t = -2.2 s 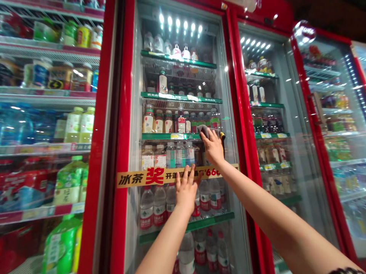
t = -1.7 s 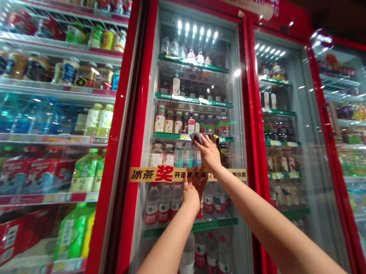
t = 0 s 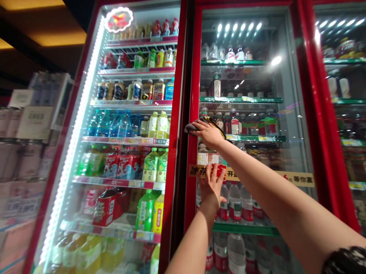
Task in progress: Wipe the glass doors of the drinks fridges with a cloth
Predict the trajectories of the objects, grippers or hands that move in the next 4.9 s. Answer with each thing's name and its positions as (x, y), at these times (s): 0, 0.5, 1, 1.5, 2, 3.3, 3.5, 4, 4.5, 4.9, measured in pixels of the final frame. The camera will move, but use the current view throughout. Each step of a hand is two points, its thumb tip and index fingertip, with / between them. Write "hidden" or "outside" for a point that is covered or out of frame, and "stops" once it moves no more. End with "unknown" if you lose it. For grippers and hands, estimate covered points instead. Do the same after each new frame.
grey and yellow cloth: (203, 128) (210, 127) (240, 127) (262, 133) (280, 137) (318, 126) (313, 127) (316, 130) (312, 119) (310, 126)
left hand: (225, 202)/(224, 170) (226, 201)/(225, 169) (220, 196)/(222, 171) (229, 192)/(229, 166) (254, 185)/(258, 153) (252, 182)/(258, 152) (253, 183)/(258, 152) (255, 182)/(259, 152) (279, 164)/(277, 140) (274, 162)/(278, 138)
right hand: (200, 137)/(189, 135) (207, 138)/(199, 129) (234, 135)/(227, 126) (258, 141)/(246, 131) (276, 143)/(265, 132) (318, 135)/(301, 129) (311, 134)/(295, 127) (312, 140)/(299, 131) (309, 132)/(296, 122) (312, 137)/(297, 133)

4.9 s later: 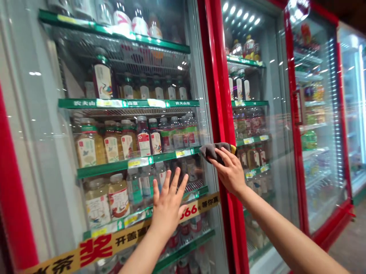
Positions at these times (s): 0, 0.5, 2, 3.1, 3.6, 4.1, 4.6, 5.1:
grey and yellow cloth: (218, 153) (215, 146) (196, 158) (170, 147) (161, 156) (157, 179) (144, 179) (98, 196)
left hand: (187, 206)/(188, 177) (174, 206)/(183, 177) (142, 218)/(160, 182) (86, 220)/(120, 177) (163, 175)/(168, 150) (153, 192)/(165, 168) (143, 192)/(146, 168) (97, 209)/(104, 178)
right hand: (219, 167)/(207, 162) (215, 155)/(201, 146) (200, 176)/(182, 153) (168, 170)/(158, 140) (178, 150)/(179, 142) (202, 152)/(178, 144) (196, 157)/(173, 145) (193, 160)/(171, 140)

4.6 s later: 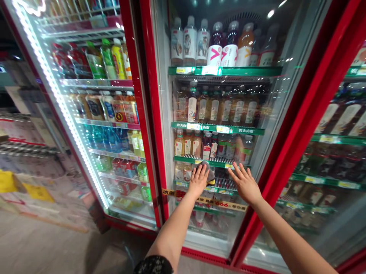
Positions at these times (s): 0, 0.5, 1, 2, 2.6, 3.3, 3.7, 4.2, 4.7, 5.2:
grey and yellow cloth: (205, 174) (186, 174) (171, 173) (164, 182) (168, 159) (188, 167) (188, 157) (197, 155) (205, 158) (221, 162)
left hand: (203, 180)/(207, 169) (184, 178)/(188, 168) (176, 180)/(174, 167) (168, 184)/(160, 172) (171, 166)/(165, 154) (184, 174)/(191, 163) (188, 165)/(188, 153) (197, 164)/(201, 152) (201, 166)/(210, 158) (217, 166)/(230, 163)
right hand: (241, 181)/(227, 168) (237, 182)/(228, 170) (222, 176)/(216, 163) (222, 179)/(219, 166) (223, 178)/(218, 166) (221, 176)/(217, 163) (222, 175)/(217, 161) (236, 195)/(231, 178) (237, 194)/(231, 177) (246, 200)/(240, 182)

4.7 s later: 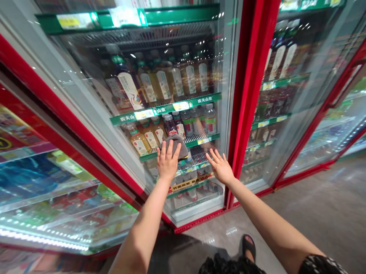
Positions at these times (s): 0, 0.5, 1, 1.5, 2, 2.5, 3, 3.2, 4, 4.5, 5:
grey and yellow cloth: (174, 149) (192, 146) (207, 145) (220, 144) (219, 147) (232, 129) (228, 128) (226, 145) (214, 143) (208, 148) (196, 152)
left hand: (174, 159)/(180, 147) (190, 152)/(201, 144) (202, 150)/(215, 143) (217, 150)/(229, 145) (220, 153)/(225, 151) (226, 137)/(238, 132) (223, 136)/(234, 131) (224, 150)/(231, 146) (212, 149)/(219, 138) (206, 154)/(213, 143) (194, 158)/(202, 148)
right hand: (217, 167)/(206, 155) (225, 168)/(215, 155) (233, 163)/(224, 152) (241, 163)/(233, 151) (251, 163)/(246, 147) (249, 158)/(246, 141) (246, 160)/(244, 143) (248, 160)/(246, 144) (242, 154)/(239, 140) (236, 152)/(230, 140) (225, 159)/(216, 148)

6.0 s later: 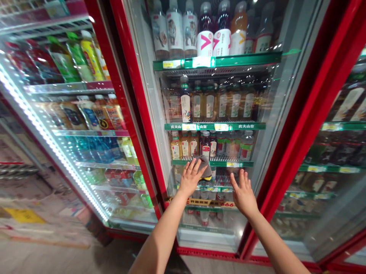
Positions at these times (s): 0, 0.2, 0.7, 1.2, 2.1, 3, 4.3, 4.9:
grey and yellow cloth: (200, 169) (184, 170) (174, 175) (164, 179) (163, 171) (181, 162) (226, 147) (243, 162)
left hand: (195, 175)/(206, 167) (187, 175)/(186, 163) (178, 178)/(170, 167) (168, 177)/(154, 169) (164, 166)/(147, 160) (186, 167)/(186, 153) (224, 158)/(235, 147) (243, 167)/(255, 167)
right hand: (238, 190)/(232, 175) (237, 190)/(232, 176) (222, 190)/(214, 176) (223, 190)/(214, 177) (223, 191)/(214, 178) (225, 190)/(214, 175) (249, 187)/(242, 171) (266, 190)/(259, 173)

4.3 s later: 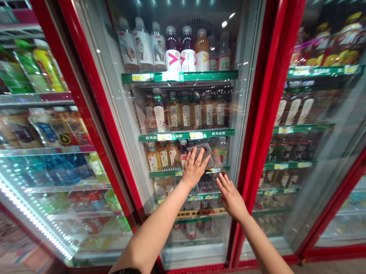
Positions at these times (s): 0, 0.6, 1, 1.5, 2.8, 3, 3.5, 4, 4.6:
grey and yellow cloth: (201, 157) (218, 170) (231, 170) (232, 170) (248, 163) (238, 150) (230, 157) (222, 167) (199, 157)
left hand: (201, 168)/(209, 157) (219, 175)/(229, 173) (232, 174)/(240, 174) (235, 175)/(240, 174) (243, 170)/(252, 171) (234, 159)/(247, 154) (231, 165)/(239, 159) (220, 169)/(231, 165) (198, 166)/(207, 158)
right hand: (226, 194)/(218, 179) (241, 195)/(233, 180) (250, 197)/(243, 182) (261, 197)/(253, 182) (267, 196)/(260, 181) (265, 194)/(258, 180) (254, 190)/(250, 176) (253, 192)/(248, 177) (229, 187)/(224, 174)

